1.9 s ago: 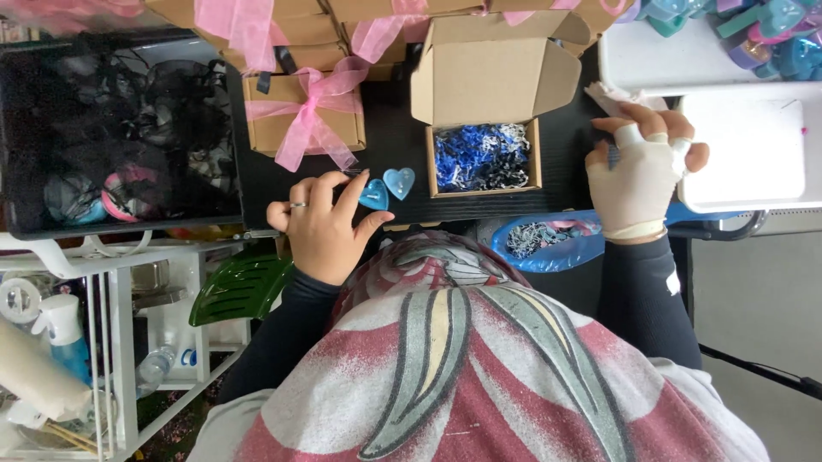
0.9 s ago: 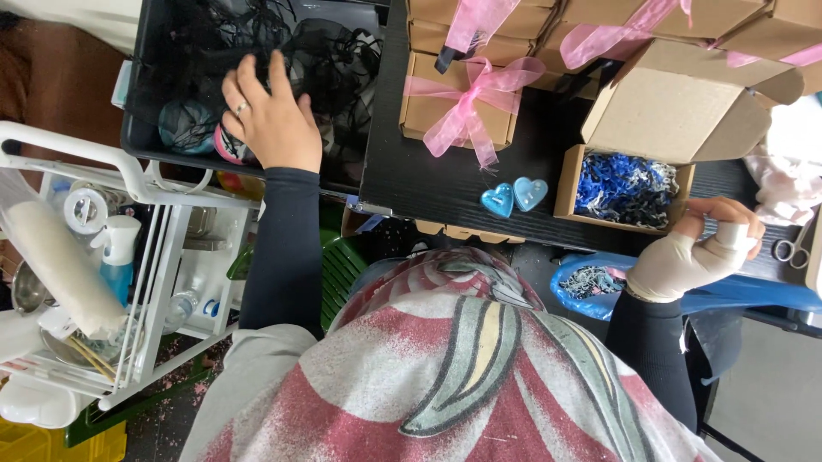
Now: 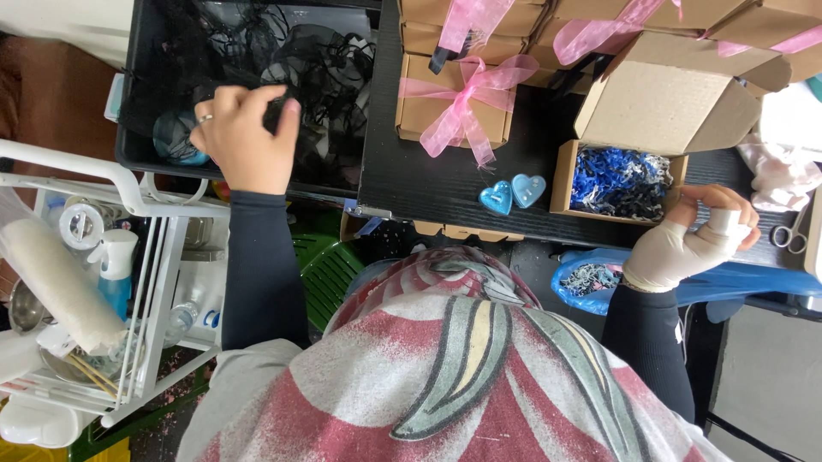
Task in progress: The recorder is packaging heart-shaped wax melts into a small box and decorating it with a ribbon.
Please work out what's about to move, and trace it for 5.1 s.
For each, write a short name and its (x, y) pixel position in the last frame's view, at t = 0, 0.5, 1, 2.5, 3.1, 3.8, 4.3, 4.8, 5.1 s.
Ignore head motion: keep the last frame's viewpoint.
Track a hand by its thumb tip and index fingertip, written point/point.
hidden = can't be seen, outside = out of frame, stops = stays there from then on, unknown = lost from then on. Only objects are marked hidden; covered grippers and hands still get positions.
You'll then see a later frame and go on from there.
darker blue heart wax melt: (496, 198) (496, 198) (496, 198) (496, 198) (496, 198) (496, 198) (514, 214) (531, 229) (535, 225)
black organza drawstring bag: (275, 113) (266, 110) (487, 218) (489, 238) (496, 252) (458, 235) (448, 200) (471, 215) (487, 223)
left hand: (292, 105)/(281, 95) (281, 98)/(276, 99) (468, 223)/(460, 216) (463, 224)/(462, 225) (464, 265)/(460, 193) (447, 255)/(466, 210) (445, 219)/(450, 168) (479, 240)/(500, 171) (486, 244)/(518, 181)
right hand: (683, 203)/(676, 200) (694, 208)/(698, 210) (533, 293)/(572, 247) (497, 274)/(533, 276) (496, 282)/(517, 259) (489, 254)/(512, 212) (501, 208)/(470, 173) (497, 266)/(533, 209) (504, 253)/(541, 200)

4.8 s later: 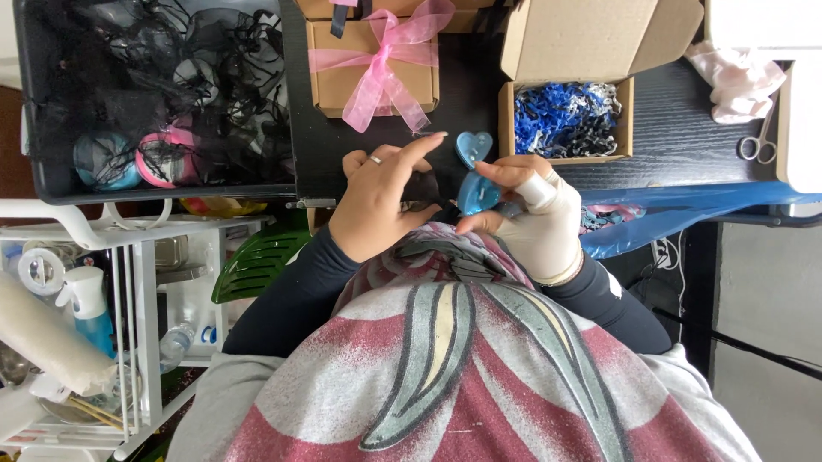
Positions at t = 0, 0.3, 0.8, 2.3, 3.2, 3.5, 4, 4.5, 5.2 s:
darker blue heart wax melt: (477, 194) (483, 188) (445, 188) (416, 184) (418, 196) (415, 198) (439, 198) (586, 122) (581, 118)
black organza drawstring bag: (421, 189) (445, 193) (427, 192) (414, 178) (420, 182) (412, 178) (435, 184) (595, 107) (587, 100)
black organza drawstring bag: hidden hidden hidden hidden hidden hidden (371, 199) (399, 180) (414, 177)
left hand: (437, 213)/(440, 137) (445, 216)/(460, 144) (444, 221)/(431, 127) (414, 167)/(419, 146) (372, 141)/(371, 140) (386, 170)/(389, 166) (402, 184)/(393, 177) (427, 166)/(424, 156) (441, 158)/(440, 150)
right hand: (455, 238)/(480, 172) (462, 222)/(487, 161) (437, 228)/(445, 165) (422, 215)/(436, 161) (455, 183)/(455, 162) (421, 185)/(445, 160) (454, 184)/(470, 180) (597, 96)/(608, 83) (583, 115)/(582, 98)

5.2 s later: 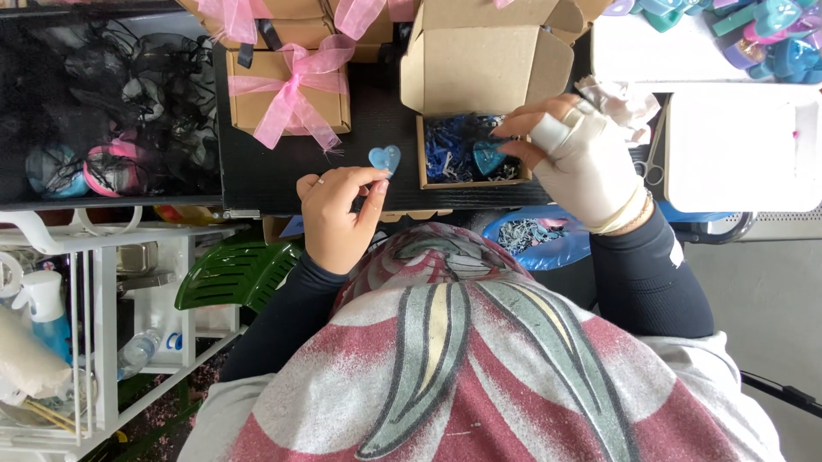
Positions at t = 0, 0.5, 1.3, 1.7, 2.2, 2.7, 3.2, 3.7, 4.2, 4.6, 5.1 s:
pale blue heart wax melt: (384, 159) (384, 159) (387, 174) (441, 228) (478, 193) (490, 237) (456, 233) (487, 209) (474, 215) (463, 222) (465, 220)
black organza drawstring bag: (358, 203) (357, 200) hidden hidden (383, 204) (409, 236) (414, 234) (430, 253) (434, 241) (425, 245) (430, 231)
left hand: (384, 184)/(383, 177) (380, 179)/(378, 173) (408, 196)/(381, 160) (452, 260)/(440, 201) (375, 225)/(359, 148) (382, 215)/(384, 153) (370, 199)/(410, 173) (430, 286)/(421, 247) (434, 275)/(418, 249) (426, 264)/(405, 239) (421, 265)/(363, 134)
right hand: (510, 145)/(508, 130) (496, 161)/(465, 131) (530, 168)/(536, 156) (471, 263)/(440, 166) (469, 212)/(474, 155) (491, 266)/(504, 194) (455, 260)/(471, 192) (494, 242)/(516, 156) (477, 246)/(484, 160) (469, 248)/(482, 154) (468, 245)/(502, 158)

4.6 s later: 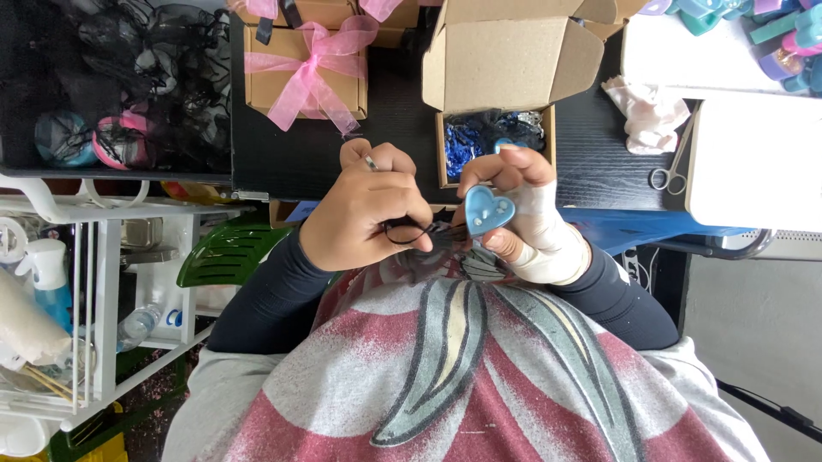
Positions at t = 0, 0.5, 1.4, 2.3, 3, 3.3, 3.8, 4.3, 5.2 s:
pale blue heart wax melt: (487, 210) (492, 210) (465, 196) (438, 211) (415, 195) (417, 191) (436, 195) stops
black organza drawstring bag: (437, 236) (443, 222) (413, 213) (423, 214) (409, 199) (408, 197) (422, 227) (427, 231) (432, 216)
left hand: (436, 256)/(417, 228) (431, 256)/(381, 119) (436, 229)/(401, 141) (438, 246)/(422, 145) (428, 219)/(396, 124) (434, 221)/(394, 123) (405, 196)/(427, 162) (419, 197)/(416, 194) (413, 171)/(447, 156)
right hand: (481, 242)/(504, 146) (480, 240)/(524, 152) (452, 234)/(493, 149) (435, 260)/(437, 185) (416, 248)/(428, 181) (413, 232)/(428, 173) (440, 227)/(452, 174) (436, 238)/(440, 170) (461, 206)/(440, 167)

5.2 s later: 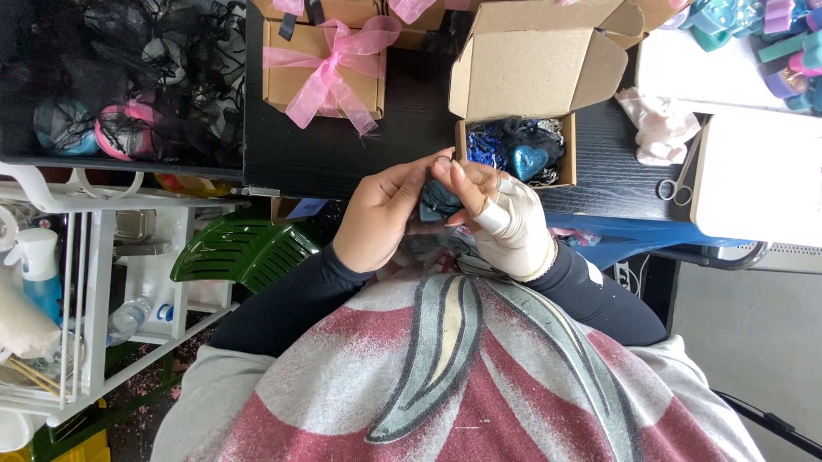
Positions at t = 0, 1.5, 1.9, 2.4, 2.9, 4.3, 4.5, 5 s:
pale blue heart wax melt: (439, 200) (422, 221) (406, 223) hidden hidden (399, 206) (403, 205) (444, 215)
black organza drawstring bag: (434, 216) (430, 225) (419, 224) (397, 186) (401, 184) (425, 199) (433, 199) (476, 207)
left hand: (417, 170)/(451, 156) (403, 175)/(434, 191) (397, 185)/(414, 199) (399, 161)/(402, 157) (410, 143)/(418, 123) (419, 218)/(419, 169) (421, 211)/(421, 166) (467, 224)/(475, 177)
right hand: (462, 206)/(445, 167) (465, 183)/(458, 144) (442, 208)/(440, 170) (421, 193)/(395, 149) (426, 204)/(406, 165) (536, 165)/(546, 139) (542, 184)/(550, 156) (569, 207)/(612, 165)

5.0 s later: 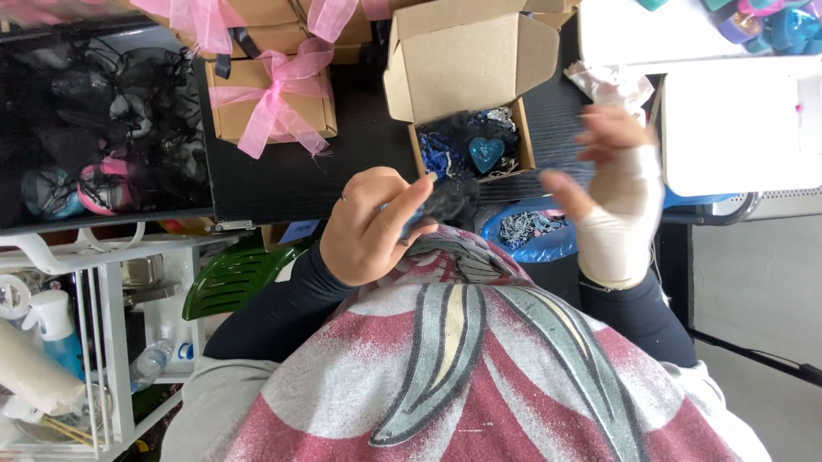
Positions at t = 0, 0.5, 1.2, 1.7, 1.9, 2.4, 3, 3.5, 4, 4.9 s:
pale blue heart wax melt: (408, 218) (423, 208) (444, 196) (469, 182) (519, 149) (490, 162) (444, 170) (439, 158) stops
black organza drawstring bag: (439, 205) (454, 196) (439, 183) (463, 179) (513, 145) (476, 161) (434, 160) (436, 148) (432, 148) (439, 147)
left hand: (437, 222)/(428, 177) (472, 208)/(472, 211) (451, 197)/(449, 206) (486, 232)/(433, 205) (460, 204)/(453, 179) (437, 200)/(438, 190) (432, 201)/(426, 191) (429, 199)/(428, 189) (429, 197)/(426, 188) (441, 201)/(373, 118)
right hand: (533, 192)/(566, 144) (451, 239)/(451, 158) (466, 223)/(460, 166) (474, 189)/(474, 150) (527, 158)/(540, 116) (483, 160)/(454, 136) (434, 169)/(409, 137) (454, 180)/(440, 136) (450, 161)/(434, 141) (560, 126)/(578, 107)

